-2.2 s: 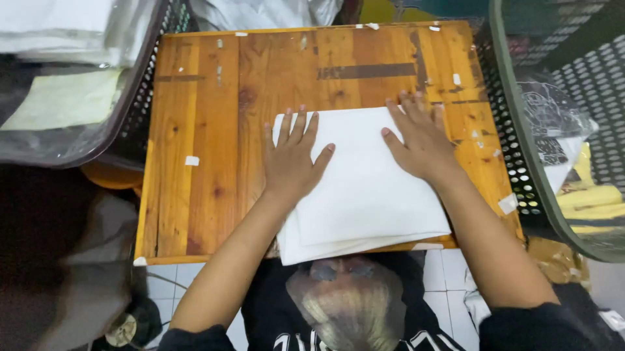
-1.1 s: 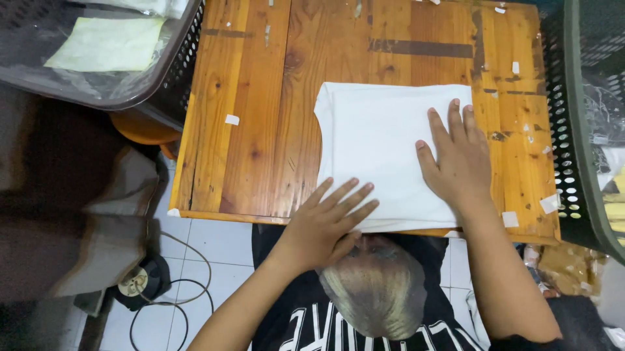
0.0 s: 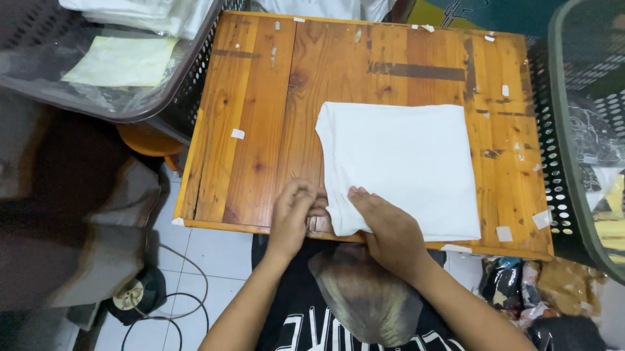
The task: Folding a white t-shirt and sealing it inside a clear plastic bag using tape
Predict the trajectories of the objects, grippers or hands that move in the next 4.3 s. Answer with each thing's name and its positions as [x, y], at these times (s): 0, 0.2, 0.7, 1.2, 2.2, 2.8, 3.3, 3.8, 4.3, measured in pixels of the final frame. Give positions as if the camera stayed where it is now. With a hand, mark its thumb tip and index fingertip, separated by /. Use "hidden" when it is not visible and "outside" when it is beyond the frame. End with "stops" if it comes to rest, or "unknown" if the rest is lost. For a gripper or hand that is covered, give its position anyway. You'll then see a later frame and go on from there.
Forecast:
white t-shirt: [398, 171] [400, 174] [429, 194] [361, 153] [362, 152] [360, 151] [362, 156] stops
left hand: [313, 193]/[316, 191] [284, 180]/[287, 147] [297, 173]/[292, 149] [297, 150]/[278, 119] [360, 228]/[357, 190] [337, 230]/[327, 193] [324, 120]/[326, 99] [409, 158]/[421, 131] [377, 127]/[373, 98]
right hand: [357, 224]/[350, 195] [383, 221]/[369, 198] [536, 161]/[488, 169] [433, 131]/[450, 109] [367, 210]/[365, 177] [431, 180]/[440, 160] [380, 198]/[385, 165] stops

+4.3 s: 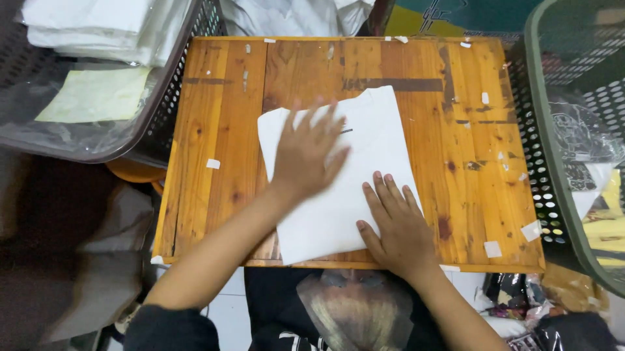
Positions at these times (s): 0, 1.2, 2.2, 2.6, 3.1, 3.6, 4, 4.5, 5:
clear plastic bag: hidden hidden hidden [336, 146] [454, 91] [340, 217] [339, 220] [352, 195] [341, 193]
left hand: [350, 149]/[344, 119] [131, 146]/[125, 134] [248, 233]/[256, 225] [336, 256]/[349, 248] [302, 241]/[304, 213] [273, 207]/[247, 173] [231, 142]/[213, 137] [263, 106]/[263, 103] [243, 101]/[247, 102]
right hand: [358, 222]/[362, 185] [283, 206]/[279, 168] [350, 140]/[347, 141] [398, 173]/[398, 142] [443, 211]/[398, 167] [346, 328]/[316, 269] [390, 207]/[388, 168] [391, 71]/[391, 89] [380, 74]/[386, 77]

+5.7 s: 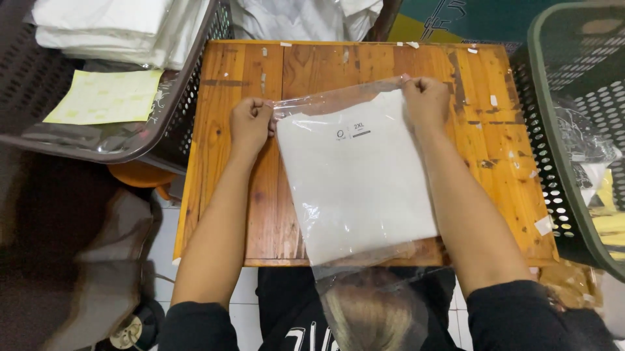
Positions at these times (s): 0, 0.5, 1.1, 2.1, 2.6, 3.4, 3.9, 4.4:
white t-shirt: [357, 175] [357, 175] [357, 175] [362, 177] [357, 179] [461, 197] [459, 199] [432, 229]
clear plastic bag: [361, 193] [363, 197] [364, 196] [308, 168] [290, 148] [291, 130] [286, 117] [283, 116]
left hand: [269, 104]/[272, 106] [270, 107]/[275, 115] [272, 108]/[272, 121] [282, 103]/[288, 92] [313, 135]/[304, 100] [370, 199]/[367, 159] [349, 165]/[364, 141] [355, 162]/[365, 134]
right hand: [403, 77]/[403, 86] [400, 81]/[402, 86] [404, 84]/[405, 88] [442, 187]/[445, 180] [411, 188]/[427, 194] [499, 156]/[518, 130] [454, 132]/[462, 130] [403, 164]/[396, 160]

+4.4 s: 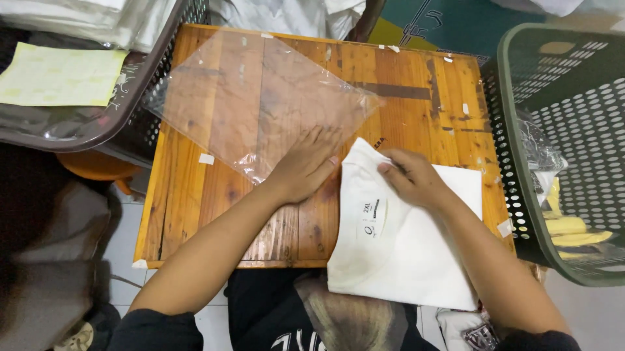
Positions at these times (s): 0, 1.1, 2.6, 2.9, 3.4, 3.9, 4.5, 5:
white t-shirt: [405, 229] [395, 205] [406, 184] [407, 184] [408, 182] [406, 181] [400, 181] [398, 176]
clear plastic bag: [262, 109] [271, 109] [274, 116] [272, 113] [271, 113] [270, 114] [265, 114] [264, 111]
left hand: [335, 161]/[345, 133] [342, 178]/[359, 147] [310, 214]/[308, 202] [295, 198]/[294, 194] [303, 192]/[292, 197] [299, 193]/[292, 191] [298, 204]/[295, 199] [292, 203]/[287, 204]
right hand: [381, 165]/[374, 160] [378, 128]/[398, 110] [348, 228]/[349, 206] [347, 218]/[353, 216] [359, 212]/[357, 203] [358, 215]/[354, 201] [347, 213]/[337, 193] [331, 202]/[331, 187]

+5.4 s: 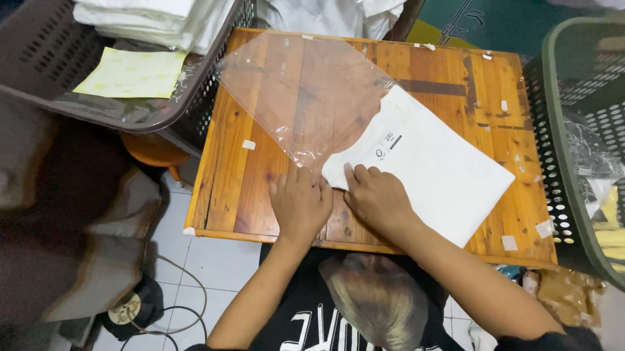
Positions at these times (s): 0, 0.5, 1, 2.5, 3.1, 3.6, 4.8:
white t-shirt: [425, 169] [423, 168] [418, 167] [386, 165] [387, 174] [379, 175] [380, 158]
clear plastic bag: [306, 99] [308, 100] [306, 98] [302, 91] [317, 90] stops
left hand: [321, 184]/[312, 188] [317, 178]/[315, 183] [318, 180]/[316, 187] [325, 196]/[295, 176] [335, 208]/[298, 170] [368, 252]/[378, 238] [376, 220]/[376, 206]
right hand: [343, 189]/[357, 182] [340, 181]/[353, 175] [337, 174]/[346, 163] [431, 128]/[443, 112] [443, 187]/[463, 165] [424, 198]/[426, 176] [402, 204]/[413, 198]

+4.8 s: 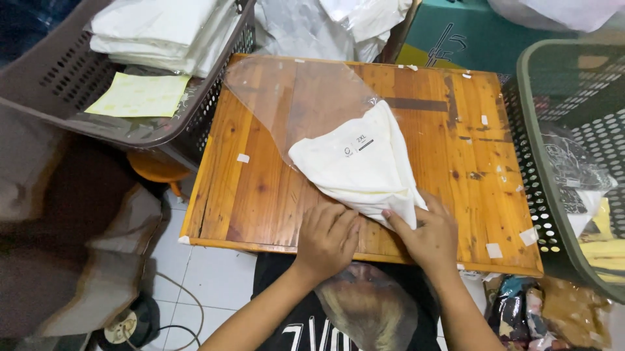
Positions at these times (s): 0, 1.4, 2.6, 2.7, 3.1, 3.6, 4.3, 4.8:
white t-shirt: [363, 168] [349, 161] [354, 191] [354, 191] [338, 160] [311, 123] [322, 133] [322, 147]
clear plastic bag: [303, 107] [300, 109] [328, 152] [329, 150] [331, 149] [333, 145] [333, 152] [336, 168]
left hand: [358, 225]/[357, 211] [355, 182]/[334, 177] [365, 260]/[346, 235] [369, 265]/[352, 239] [367, 264]/[354, 226] [368, 259]/[355, 223] [367, 257]/[355, 227] [361, 282]/[372, 277]
right hand: [385, 211]/[395, 206] [385, 190]/[392, 181] [382, 242]/[399, 229] [378, 238]/[393, 230] [363, 199]/[372, 199] [330, 160]/[336, 150] [313, 194]/[298, 166] [315, 223]/[292, 190]

